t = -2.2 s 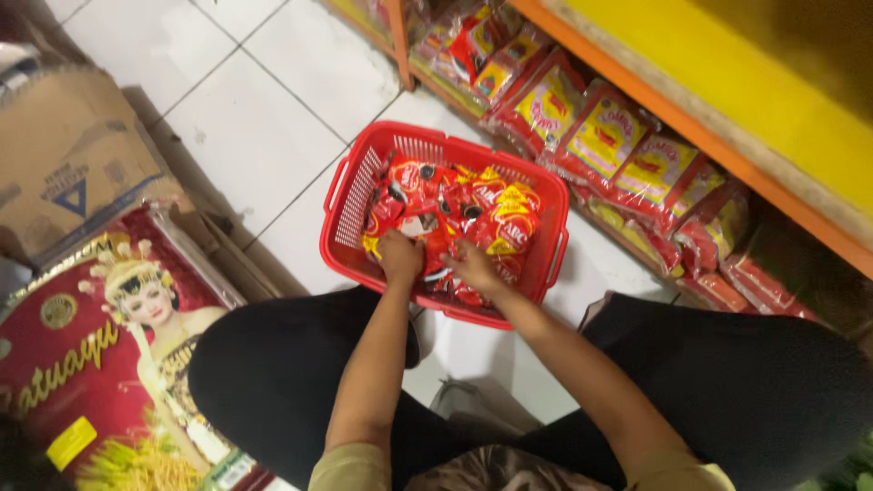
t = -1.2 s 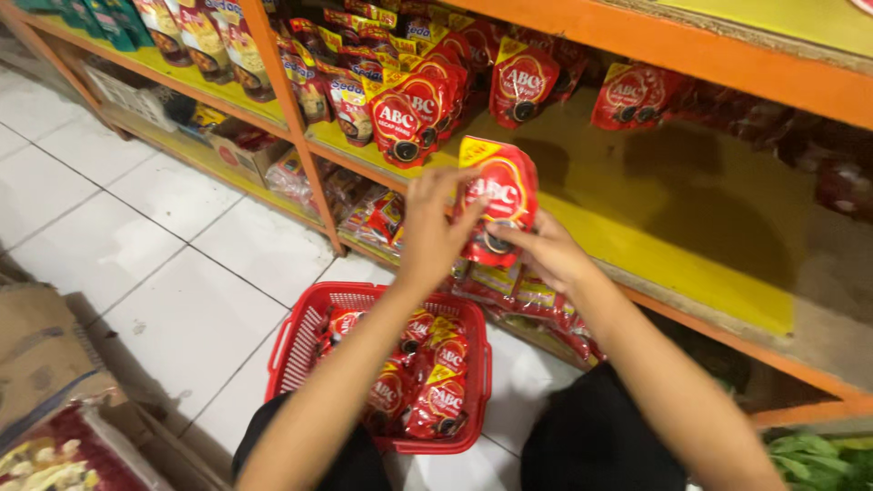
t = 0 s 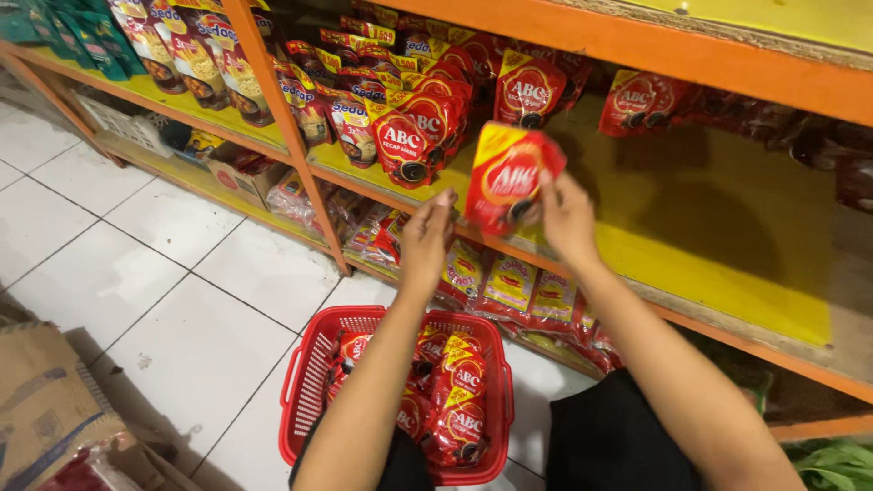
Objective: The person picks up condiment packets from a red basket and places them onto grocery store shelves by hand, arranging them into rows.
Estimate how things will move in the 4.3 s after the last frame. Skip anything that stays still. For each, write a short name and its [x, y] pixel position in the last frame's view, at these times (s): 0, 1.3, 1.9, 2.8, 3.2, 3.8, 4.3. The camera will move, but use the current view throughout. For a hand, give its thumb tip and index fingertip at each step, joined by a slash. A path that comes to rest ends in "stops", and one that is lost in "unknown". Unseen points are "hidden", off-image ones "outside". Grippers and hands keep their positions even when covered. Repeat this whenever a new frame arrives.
red ABC soy sauce pouch: [511, 180] [506, 110] stops
red ABC soy sauce pouch: hidden hidden hidden [404, 355] [460, 232] [451, 224] [498, 133]
left hand: [447, 199]/[453, 190] [451, 248]/[464, 206] [392, 320]/[404, 286] [402, 366]/[393, 366] [446, 232]/[433, 223] [427, 215]/[432, 222] [408, 200]/[424, 204]
right hand: [544, 176]/[532, 190] [491, 151]/[526, 135] [434, 316]/[431, 298] [440, 353]/[430, 323] [471, 235]/[464, 239] [481, 197]/[468, 203] [529, 125]/[521, 125]

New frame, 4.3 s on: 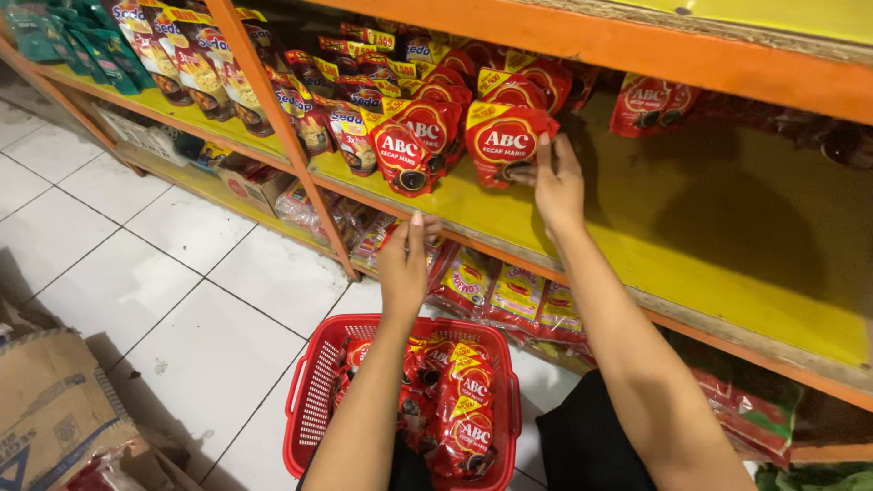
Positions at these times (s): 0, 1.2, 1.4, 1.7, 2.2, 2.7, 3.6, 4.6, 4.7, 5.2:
red ABC soy sauce pouch: [507, 145] hidden hidden hidden hidden hidden hidden [486, 177] stops
red ABC soy sauce pouch: hidden hidden hidden hidden hidden [402, 365] [412, 372] [385, 321] [405, 310] [399, 241]
red ABC soy sauce pouch: [471, 382] [471, 382] [471, 382] [471, 382] [471, 382] [471, 382] [471, 382] [447, 391] [449, 383] [504, 245]
left hand: [415, 217]/[432, 219] [384, 318]/[385, 323] [381, 366]/[378, 359] [376, 421]/[364, 412] [400, 408]/[385, 408] [401, 358]/[391, 336] [412, 366]/[400, 356] [370, 309]/[373, 309] [383, 295]/[383, 299] [371, 209]/[371, 220]
right hand: [540, 136]/[532, 135] [426, 316]/[431, 309] [418, 348]/[424, 339] [403, 371]/[404, 356] [431, 372]/[428, 352] [431, 363]/[413, 351] [411, 354]/[404, 347] [459, 385]/[461, 379] [455, 391]/[457, 383] [540, 211]/[536, 201]

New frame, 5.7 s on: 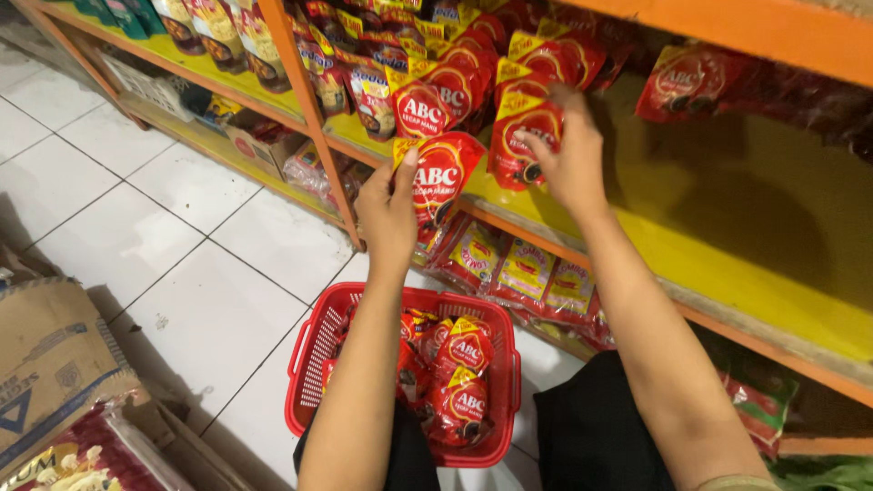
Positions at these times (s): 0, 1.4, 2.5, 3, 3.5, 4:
red ABC soy sauce pouch: [435, 181] [418, 189] [506, 137] [506, 124] hidden hidden
red ABC soy sauce pouch: [525, 139] [530, 115] [532, 98] stops
left hand: [410, 156]/[406, 184] [396, 159]/[400, 166] [372, 159]/[406, 155] [381, 161]/[421, 163] [379, 212]/[405, 217] [413, 327]/[411, 327]
right hand: [527, 130]/[553, 102] [511, 144]/[561, 128] [504, 161]/[534, 146] [489, 158]/[539, 128] [491, 199]/[529, 178] [477, 361]/[464, 334]

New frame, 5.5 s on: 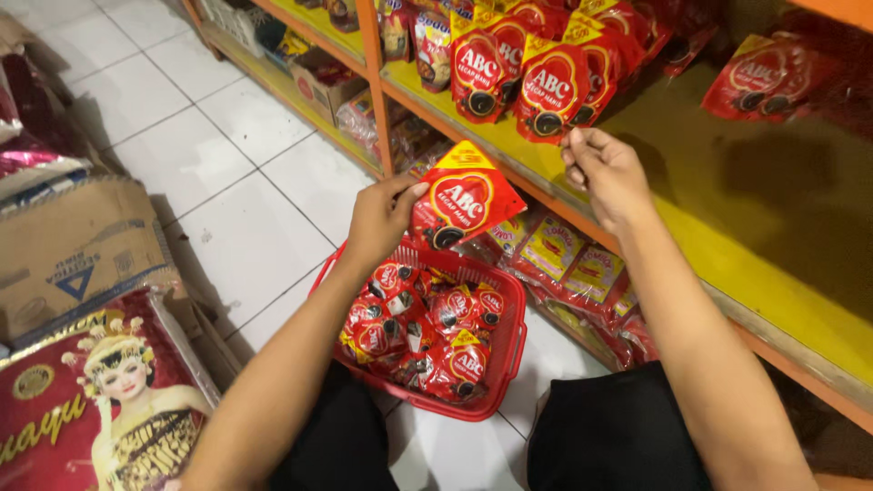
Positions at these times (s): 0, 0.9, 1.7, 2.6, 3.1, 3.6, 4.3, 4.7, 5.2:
red ABC soy sauce pouch: [464, 199] [484, 113] [566, 70] [535, 105] hidden hidden hidden hidden hidden
red ABC soy sauce pouch: [460, 367] [460, 367] [460, 367] [460, 367] [460, 367] [460, 367] [458, 371] [450, 355] [436, 298]
left hand: [424, 185]/[425, 189] [442, 129]/[455, 132] [451, 123]/[470, 118] [502, 189]/[508, 138] [437, 244]/[434, 211] [407, 299]/[406, 284] [425, 302]/[424, 291] [429, 318]/[421, 296] [431, 304]/[423, 302]
right hand: [573, 134]/[562, 142] [513, 177]/[512, 158] [595, 98]/[578, 102] [550, 144]/[567, 122] [491, 231]/[503, 236] [416, 365]/[395, 319] [462, 374]/[448, 317] [450, 345]/[443, 305] [444, 268]/[445, 259]

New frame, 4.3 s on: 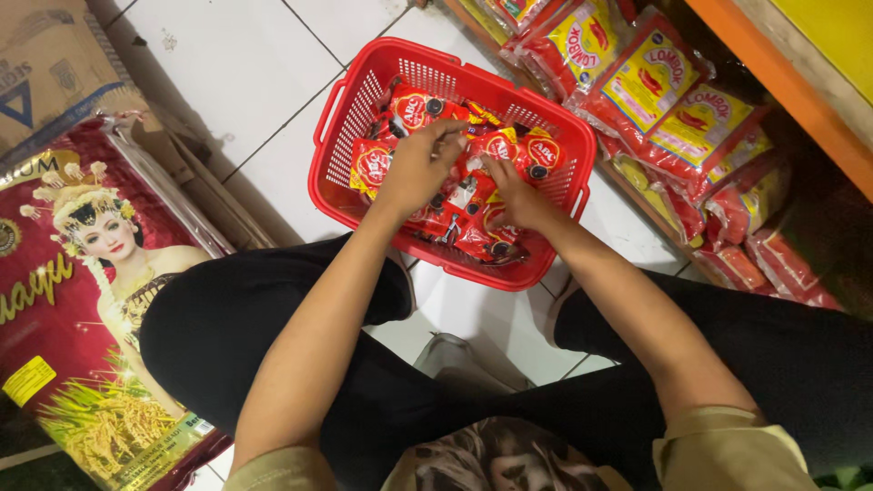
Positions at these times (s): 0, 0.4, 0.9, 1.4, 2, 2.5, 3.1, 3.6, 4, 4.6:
red ABC soy sauce pouch: [494, 225] [491, 210] [492, 144] [444, 74] [450, 60] outside outside outside outside outside
left hand: [463, 142]/[462, 125] [466, 163]/[455, 131] [473, 145]/[461, 141] [428, 89]/[431, 85] [410, 61]/[423, 61] outside outside outside outside outside
right hand: [495, 223]/[484, 158] [486, 193]/[481, 143] [498, 93]/[499, 78] [479, 131]/[474, 125] [490, 130]/[491, 121] [545, 45]/[533, 38] outside outside outside outside

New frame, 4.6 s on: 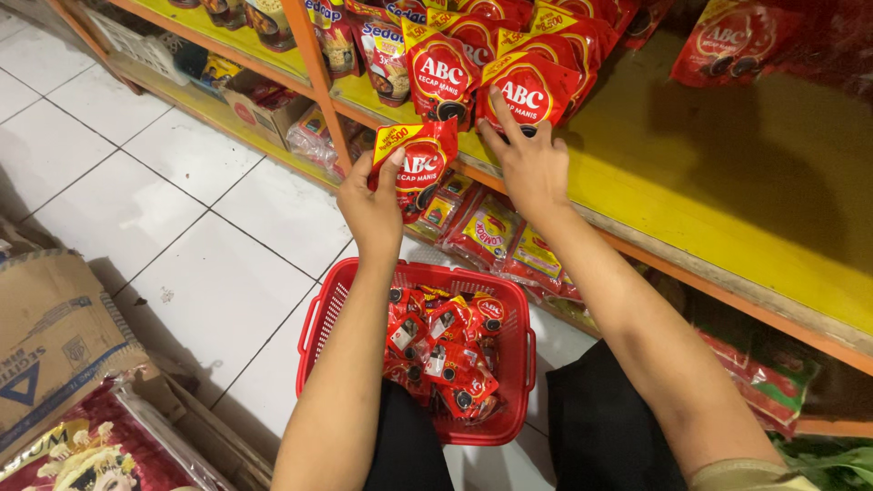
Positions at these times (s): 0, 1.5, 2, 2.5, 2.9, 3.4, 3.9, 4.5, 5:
red ABC soy sauce pouch: [576, 48] [576, 48] [576, 48] [576, 48] [589, 65] [569, 59] [592, 65] stops
red ABC soy sauce pouch: [415, 168] [445, 169] [426, 170] [430, 171] [436, 171] [445, 177] [479, 171] [530, 114] [526, 109]
left hand: [397, 152]/[395, 152] [422, 152]/[427, 152] [407, 151]/[412, 151] [411, 154]/[415, 154] [419, 153]/[423, 155] [431, 158]/[432, 162] [452, 152]/[458, 148] [481, 171]/[478, 132] [491, 200]/[485, 155]
right hand: [515, 150]/[485, 123] [478, 192]/[477, 146] [507, 136]/[491, 89] [505, 139]/[491, 102] [585, 100]/[596, 90] [582, 84]/[578, 83] [519, 172]/[509, 165] [549, 134]/[550, 141] [572, 149]/[595, 135]

